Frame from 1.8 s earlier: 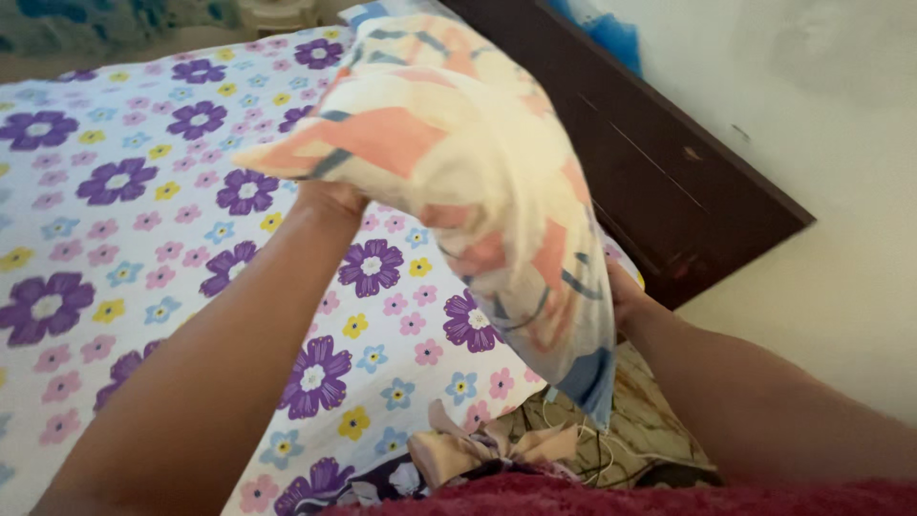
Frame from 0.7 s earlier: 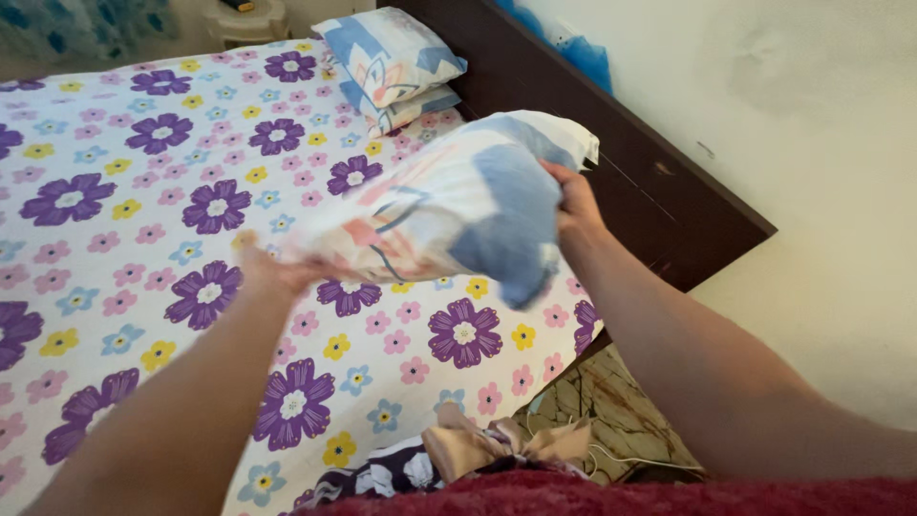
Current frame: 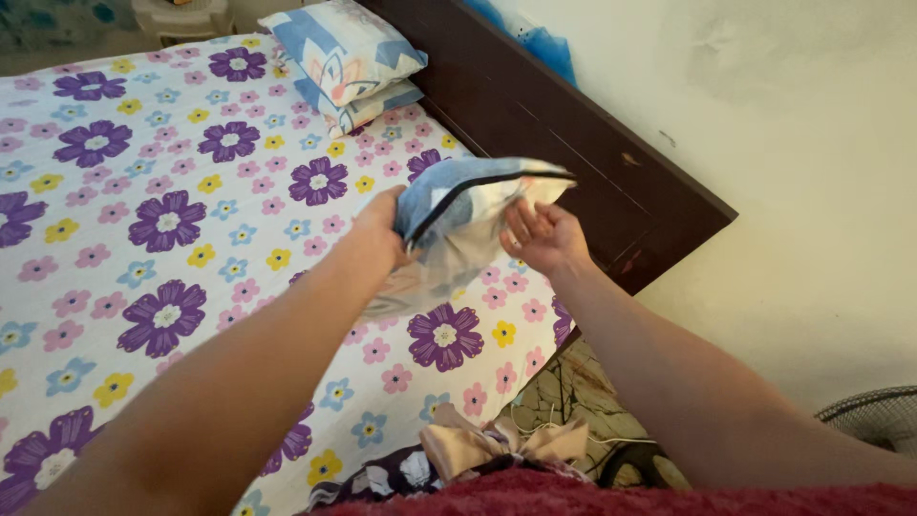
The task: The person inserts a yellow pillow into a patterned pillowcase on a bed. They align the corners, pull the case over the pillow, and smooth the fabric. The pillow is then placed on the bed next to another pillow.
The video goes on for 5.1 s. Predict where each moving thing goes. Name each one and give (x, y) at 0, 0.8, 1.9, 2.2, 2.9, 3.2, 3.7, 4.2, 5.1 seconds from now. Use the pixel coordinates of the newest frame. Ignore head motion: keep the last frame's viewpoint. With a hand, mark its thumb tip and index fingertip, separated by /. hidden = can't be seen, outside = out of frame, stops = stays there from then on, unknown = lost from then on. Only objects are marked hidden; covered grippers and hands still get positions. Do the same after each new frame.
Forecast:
patterned pillow: (458, 229) (427, 247) (413, 357) (409, 364) (427, 272) (426, 265) (365, 207) (413, 221) (437, 262)
left hand: (403, 187)/(421, 196) (365, 199)/(371, 212) (340, 358)/(343, 373) (328, 388)/(332, 401) (286, 298)/(359, 341) (283, 239)/(321, 233) (298, 202)/(321, 189) (341, 218)/(348, 204) (368, 237)/(364, 219)
right hand: (543, 206)/(537, 207) (529, 228)/(514, 239) (490, 336)/(499, 350) (497, 310)/(488, 323) (529, 209)/(468, 183) (571, 179)/(504, 157) (510, 209)/(501, 213) (507, 209)/(493, 199) (526, 216)/(504, 208)

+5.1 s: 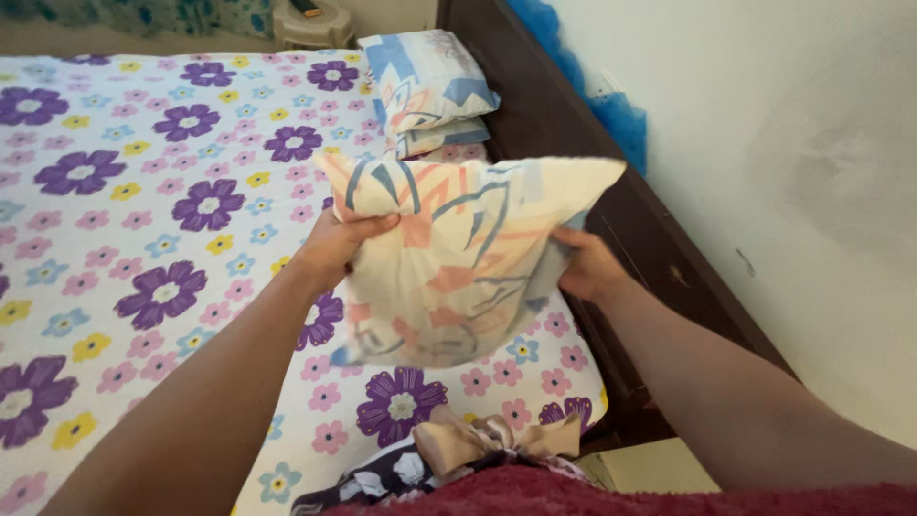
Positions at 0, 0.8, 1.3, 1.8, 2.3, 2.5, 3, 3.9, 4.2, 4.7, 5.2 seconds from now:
patterned pillow: (458, 258) (495, 254) (502, 244) (479, 221) (479, 221) (479, 221) (455, 186) (488, 179) (481, 139) (472, 156) (472, 156)
left hand: (395, 219)/(395, 203) (419, 234)/(417, 219) (405, 155)/(396, 167) (378, 201)/(377, 221) (393, 230)/(382, 260) (402, 238)/(386, 270) (419, 258)/(405, 287) (405, 180)/(430, 179) (403, 117)/(422, 115) (390, 240)/(374, 261) (368, 231)/(356, 252)
right hand: (555, 229)/(536, 218) (586, 244)/(587, 228) (587, 159)/(600, 145) (561, 216)/(564, 215) (552, 237)/(548, 254) (553, 219)/(544, 232) (515, 200)/(506, 206) (556, 150)/(543, 161) (556, 128)/(543, 121) (549, 233)/(537, 241) (530, 235)/(528, 242)

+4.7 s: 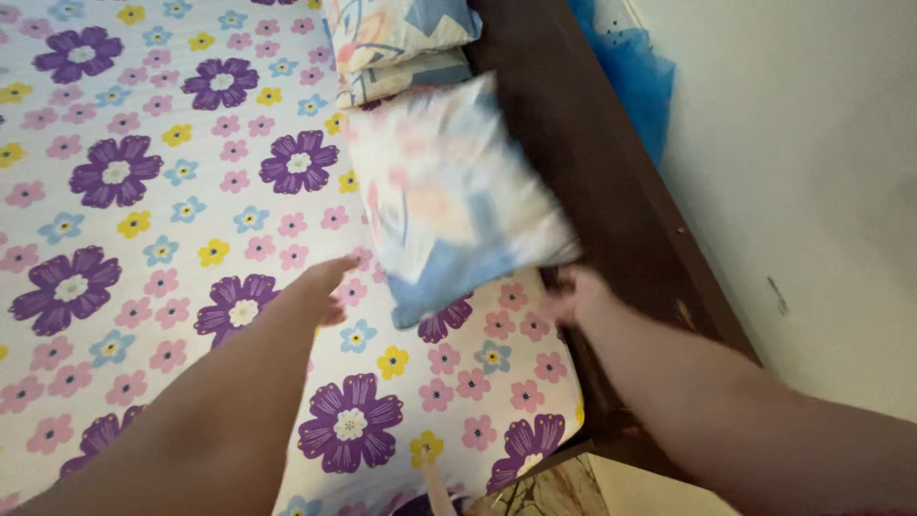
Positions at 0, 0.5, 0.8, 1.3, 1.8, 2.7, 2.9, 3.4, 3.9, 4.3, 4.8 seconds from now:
patterned pillow: (456, 198) (456, 198) (456, 198) (456, 198) (465, 199) (472, 242) (471, 234) (418, 223) (362, 292) stops
left hand: (356, 262)/(339, 278) (331, 245)/(321, 261) (318, 233)/(310, 249) (297, 292)/(304, 311) (304, 316)/(327, 328) (399, 253)/(403, 259) (390, 232)/(397, 238) (282, 109)/(319, 108) (296, 253)/(290, 269) (280, 225)/(242, 240) (162, 253)/(61, 241)
right hand: (561, 267)/(545, 271) (540, 258)/(537, 264) (528, 241)/(523, 249) (519, 252)/(522, 278) (520, 245)/(503, 257) (555, 275)/(536, 287) (559, 249)/(557, 247) (566, 121)/(554, 102) (549, 245)/(535, 254) (545, 254)/(541, 262) (457, 222)/(459, 225)

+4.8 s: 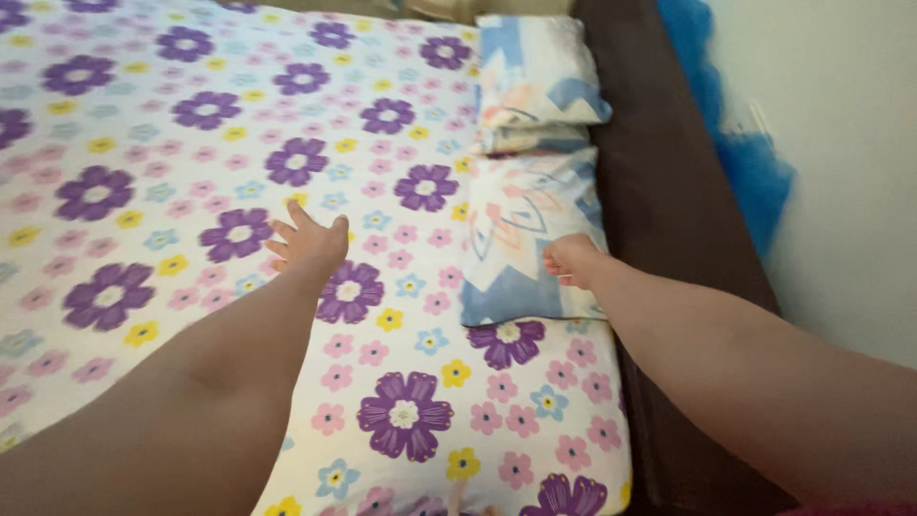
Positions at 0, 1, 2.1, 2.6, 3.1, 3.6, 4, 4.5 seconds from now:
left hand: (345, 222)/(287, 202) outside outside unknown
right hand: (544, 253)/(544, 256) (175, 258)/(179, 255) outside outside outside outside outside outside

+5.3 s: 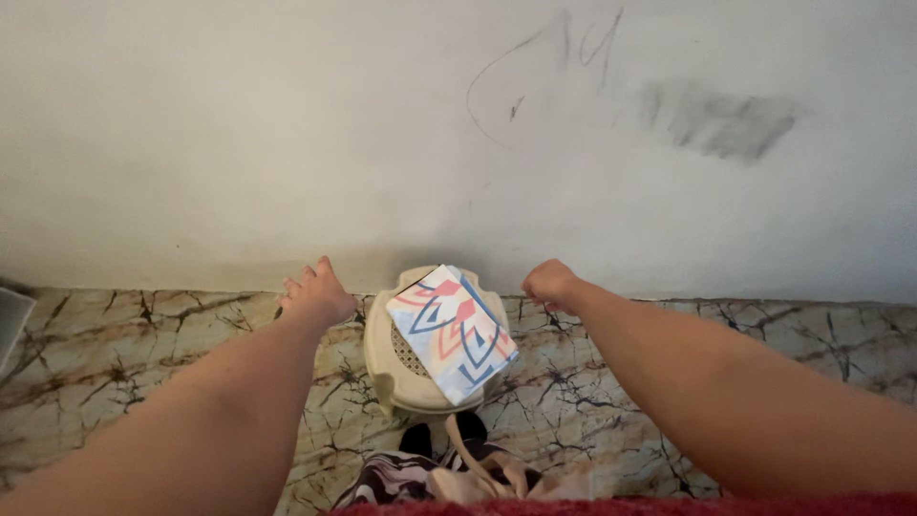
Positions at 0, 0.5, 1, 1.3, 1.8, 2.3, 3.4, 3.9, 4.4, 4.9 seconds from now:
empty patterned pillowcase: (451, 333) (451, 333) (461, 306) (493, 316) (549, 284) (616, 300) outside outside outside outside
left hand: (356, 304)/(321, 259) (403, 328)/(384, 284) (414, 336)/(405, 323) (479, 310)/(482, 289) (554, 266)/(562, 259) (640, 297)/(626, 296) outside outside outside outside
right hand: (524, 289)/(525, 293) (517, 316)/(516, 317) (522, 328)/(523, 328) (512, 295)/(514, 308) (569, 255)/(558, 271) (640, 287)/(635, 285) outside outside outside outside

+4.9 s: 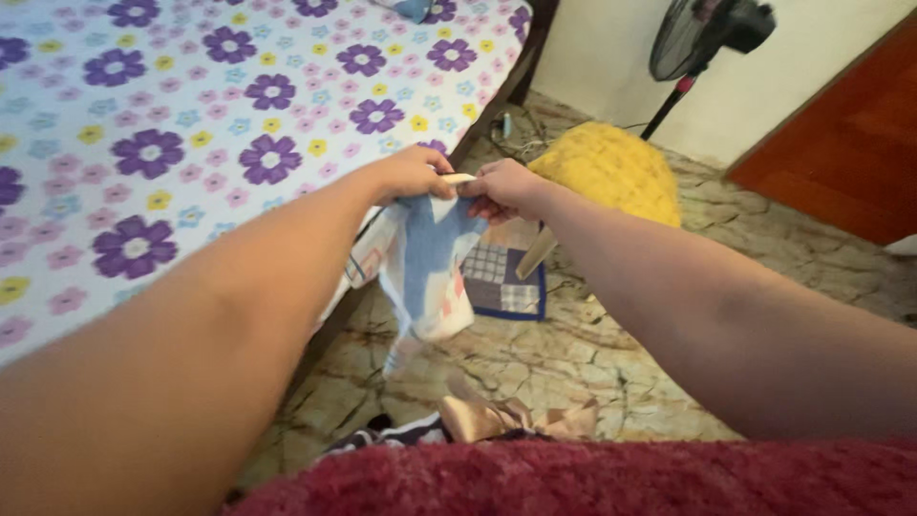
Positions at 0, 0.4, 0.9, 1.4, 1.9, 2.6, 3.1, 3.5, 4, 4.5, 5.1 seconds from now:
empty patterned pillowcase: (423, 265) (460, 190) (423, 137) (351, 151) (330, 167) (315, 165) (319, 183) (306, 188) (241, 130) (229, 128) (258, 180)
left hand: (445, 194)/(449, 180) (454, 130)/(446, 131) (359, 121)/(364, 107) (246, 103)/(246, 109) (182, 94)/(151, 108) (215, 140)/(193, 94) (195, 171)/(197, 176) (187, 182)/(179, 170) (137, 113)/(66, 67) (139, 158)/(123, 153) (177, 228)/(183, 221)
right hand: (462, 189)/(468, 194) (501, 124)/(512, 133) (464, 66)/(475, 84) (410, 69)/(419, 71) (375, 70)/(380, 72) (363, 82)/(364, 83) (358, 98)/(364, 97) (342, 106)/(333, 99) (291, 56)/(280, 12) (321, 106)/(321, 103) (347, 154)/(350, 153)

